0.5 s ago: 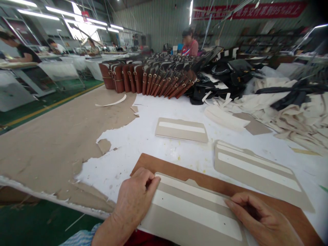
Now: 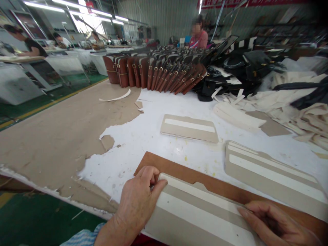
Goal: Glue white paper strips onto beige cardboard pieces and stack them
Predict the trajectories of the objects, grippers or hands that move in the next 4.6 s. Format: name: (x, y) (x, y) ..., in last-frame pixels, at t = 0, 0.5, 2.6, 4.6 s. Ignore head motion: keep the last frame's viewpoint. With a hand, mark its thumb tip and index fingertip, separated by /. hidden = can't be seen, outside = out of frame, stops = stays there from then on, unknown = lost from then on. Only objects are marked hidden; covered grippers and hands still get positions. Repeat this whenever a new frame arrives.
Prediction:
beige cardboard piece: (197, 215) (199, 216) (207, 222) (200, 215)
white paper strip: (199, 194) (199, 193) (209, 195) (200, 193)
left hand: (158, 180)/(157, 181) (161, 178)/(164, 180) (173, 207)/(178, 188) (190, 215)/(186, 191)

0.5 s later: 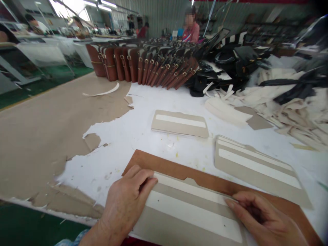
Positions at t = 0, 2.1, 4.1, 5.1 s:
beige cardboard piece: (189, 212) (196, 218) (190, 211) (216, 214)
white paper strip: (189, 189) (198, 191) (190, 188) (222, 187)
left hand: (151, 177)/(154, 178) (162, 206)/(167, 186) (180, 211)/(176, 188) (190, 207)/(181, 165)
right hand: (227, 202)/(232, 204) (256, 214)/(242, 208) (213, 219)/(212, 198) (273, 220)/(273, 196)

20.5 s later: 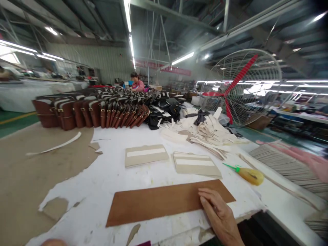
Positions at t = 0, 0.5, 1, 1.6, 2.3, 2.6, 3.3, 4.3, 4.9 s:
beige cardboard piece: (147, 154) (147, 154) (147, 154) (147, 154) (147, 154) (147, 154) (147, 154) (147, 155) (170, 182)
right hand: (203, 196)/(198, 193) (204, 204)/(199, 199) (208, 197)/(205, 196) (206, 195)/(201, 193) (201, 200)/(195, 200) (194, 194)/(187, 192) (165, 156)/(165, 153) (164, 148)/(164, 147) (201, 183)/(198, 171)

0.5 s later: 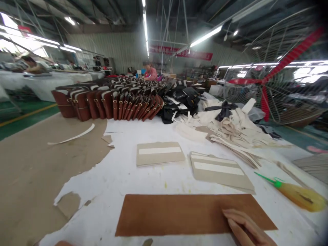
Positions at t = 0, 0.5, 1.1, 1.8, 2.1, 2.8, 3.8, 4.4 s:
beige cardboard piece: (160, 152) (160, 152) (160, 152) (160, 152) (160, 152) (160, 152) (160, 153) (191, 197)
right hand: (229, 224)/(222, 215) (237, 218)/(233, 215) (236, 216)/(227, 210) (228, 222)/(218, 218) (221, 216)/(210, 208) (180, 155)/(180, 151) (180, 147)/(180, 146) (235, 206)/(227, 184)

